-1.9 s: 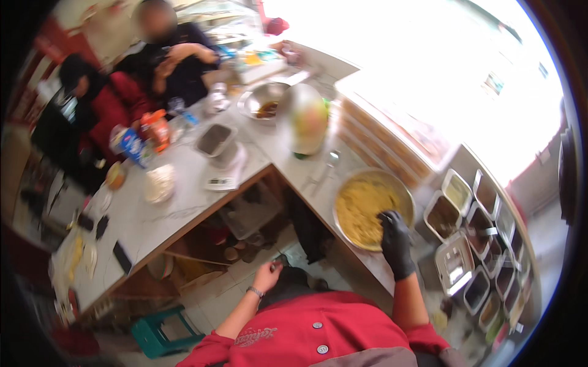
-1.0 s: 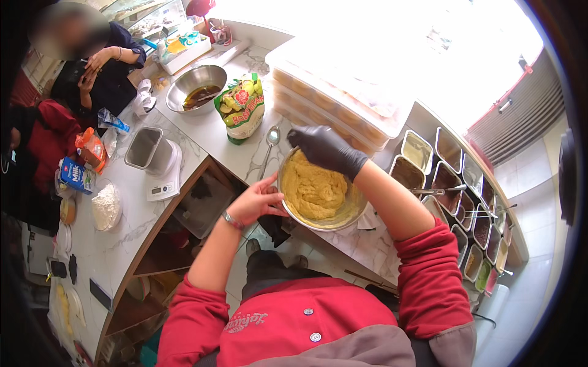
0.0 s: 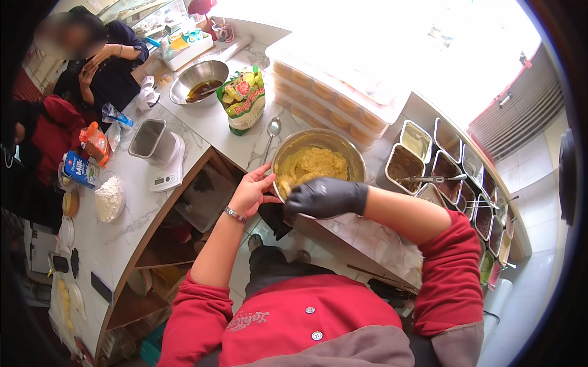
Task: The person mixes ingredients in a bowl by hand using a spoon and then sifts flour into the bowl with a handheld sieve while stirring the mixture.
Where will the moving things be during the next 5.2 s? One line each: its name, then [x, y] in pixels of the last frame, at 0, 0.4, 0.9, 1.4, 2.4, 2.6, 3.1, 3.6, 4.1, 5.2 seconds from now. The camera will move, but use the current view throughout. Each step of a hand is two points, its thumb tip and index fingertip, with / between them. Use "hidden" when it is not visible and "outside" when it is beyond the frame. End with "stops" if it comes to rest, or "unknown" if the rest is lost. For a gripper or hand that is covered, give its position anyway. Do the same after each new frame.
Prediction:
steel mixing bowl of yellow dough: [318, 171] [320, 173] [317, 172] [321, 171] [329, 173] [329, 172] [332, 173] [332, 174] [333, 183] [330, 180]
dough-coated metal spoon: [288, 191] [324, 173] [337, 150] [343, 150] [355, 150] [345, 159] [317, 181] [328, 193] [348, 175] [335, 198]
left hand: [272, 175]/[274, 163] [278, 172]/[280, 163] [276, 179]/[279, 166] [291, 195]/[287, 177] [296, 194]/[288, 176] [301, 198]/[292, 179] [305, 201]/[295, 179] [301, 194]/[291, 173] [293, 194]/[288, 173] [297, 204]/[288, 183]
right hand: [301, 210]/[295, 209] [341, 172]/[331, 168] [350, 146]/[347, 144] [373, 197]/[371, 197] [370, 152]/[371, 152] [377, 201]/[377, 199] [334, 176]/[327, 182] [347, 186]/[350, 185] [360, 180]/[364, 178] [348, 194]/[345, 200]

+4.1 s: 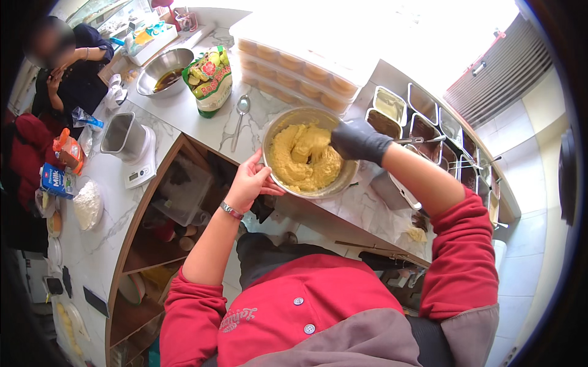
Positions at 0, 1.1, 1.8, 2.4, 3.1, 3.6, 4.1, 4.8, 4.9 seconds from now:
dough-coated metal spoon: [323, 139] [313, 162] hidden hidden hidden hidden hidden [338, 185] [338, 185]
left hand: [270, 169]/[262, 149] [275, 179]/[263, 159] [258, 175]/[234, 151] outside outside unknown
right hand: [337, 148]/[341, 146] [326, 163]/[324, 169] [332, 157]/[339, 157] [318, 174]/[314, 170] [226, 342]/[227, 337] [225, 356]/[223, 350] [227, 358]/[230, 350] outside outside

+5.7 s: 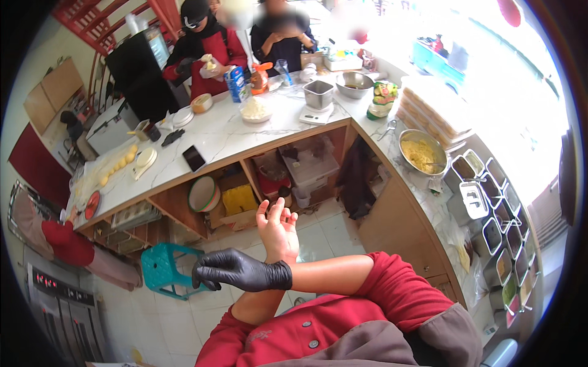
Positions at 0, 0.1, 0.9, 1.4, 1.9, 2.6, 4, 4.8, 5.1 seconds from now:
steel mixing bowl of yellow dough: [423, 152] [423, 152] [421, 150] [421, 150] [418, 145] [418, 144] [419, 139] [426, 138] [427, 139]
dough-coated metal spoon: [430, 163] [430, 163] [427, 145] [425, 136] [432, 177] [422, 168] [423, 161] [430, 173] [433, 167]
left hand: [279, 200]/[269, 201] [294, 194]/[285, 194] [395, 161]/[390, 157] [398, 161]/[393, 151] [400, 164]/[391, 153] [395, 159]/[393, 148] [396, 163]/[392, 153] stops
right hand: [200, 275]/[199, 285] [215, 261]/[213, 273] [433, 175]/[432, 177] [434, 144]/[434, 144] [440, 176]/[442, 178] [431, 177]/[432, 177] [433, 171]/[434, 171] [435, 189]/[436, 191] [438, 186]/[439, 188]

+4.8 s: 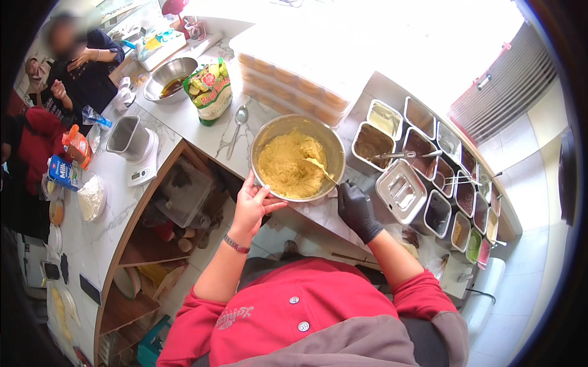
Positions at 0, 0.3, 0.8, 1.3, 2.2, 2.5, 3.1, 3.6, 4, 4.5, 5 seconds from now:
steel mixing bowl of yellow dough: [298, 158] [301, 159] [299, 155] [268, 194] hidden hidden hidden hidden hidden hidden hidden
left hand: [269, 185]/[259, 167] [268, 185]/[255, 168] [273, 180]/[261, 167] [238, 320]/[236, 316] outside outside outside outside outside outside outside
right hand: [340, 190]/[343, 192] [343, 187]/[346, 186] [335, 158]/[342, 161] [228, 301]/[234, 291] [200, 320]/[195, 310] [176, 356]/[171, 350] outside outside outside outside outside

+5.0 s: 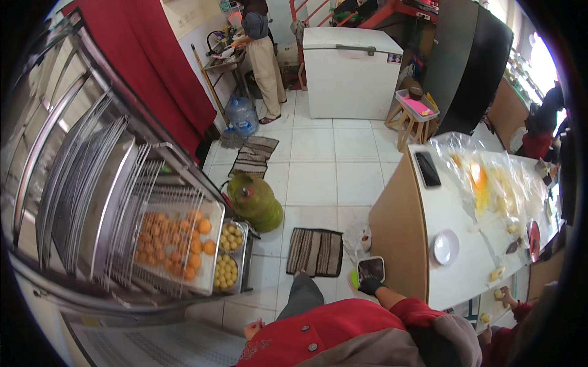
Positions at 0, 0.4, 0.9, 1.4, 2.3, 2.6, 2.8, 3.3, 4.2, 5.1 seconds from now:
left hand: [260, 320]/[263, 325] [267, 226]/[265, 228] [261, 184]/[261, 189] [260, 114]/[257, 122] [295, 67]/[294, 70] [297, 72]/[296, 74] [292, 75]/[291, 75] [278, 76]/[277, 76] [266, 28]/[269, 29] [258, 8]/[253, 9]
right hand: [357, 291]/[361, 286] [361, 263]/[364, 266] [363, 177]/[366, 182] [342, 124]/[344, 128] [322, 47]/[322, 47] [327, 47]/[327, 48] [327, 47]/[326, 48] [327, 51]/[326, 51] [282, 29]/[283, 30] [311, 38]/[313, 40]

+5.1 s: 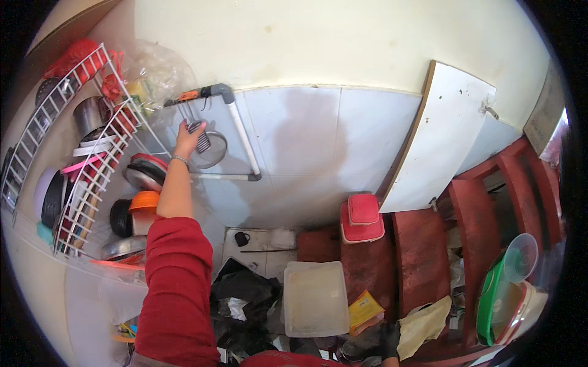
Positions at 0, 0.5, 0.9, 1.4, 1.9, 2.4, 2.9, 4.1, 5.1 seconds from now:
flat metal grater: [199, 137] [195, 132] [190, 130] [193, 127] [200, 127] [296, 184] [334, 265] [390, 343] hidden
round mesh hand sieve: [209, 150] [201, 172] [195, 174] [199, 174] [200, 182] [228, 217] [268, 261] [221, 168] [221, 168]
left hand: [198, 122]/[185, 121] [188, 118]/[191, 120] [191, 116]/[193, 120] [188, 113]/[183, 110] [198, 117]/[192, 114] [302, 194]/[302, 189] [287, 207]/[292, 208] [283, 202]/[285, 200] outside
right hand: [383, 325]/[386, 325] [373, 321]/[373, 320] [373, 317]/[372, 318] [370, 317]/[369, 317] [371, 315]/[370, 315] [363, 264]/[361, 257] [373, 234]/[356, 240] [392, 264]/[375, 256] unknown

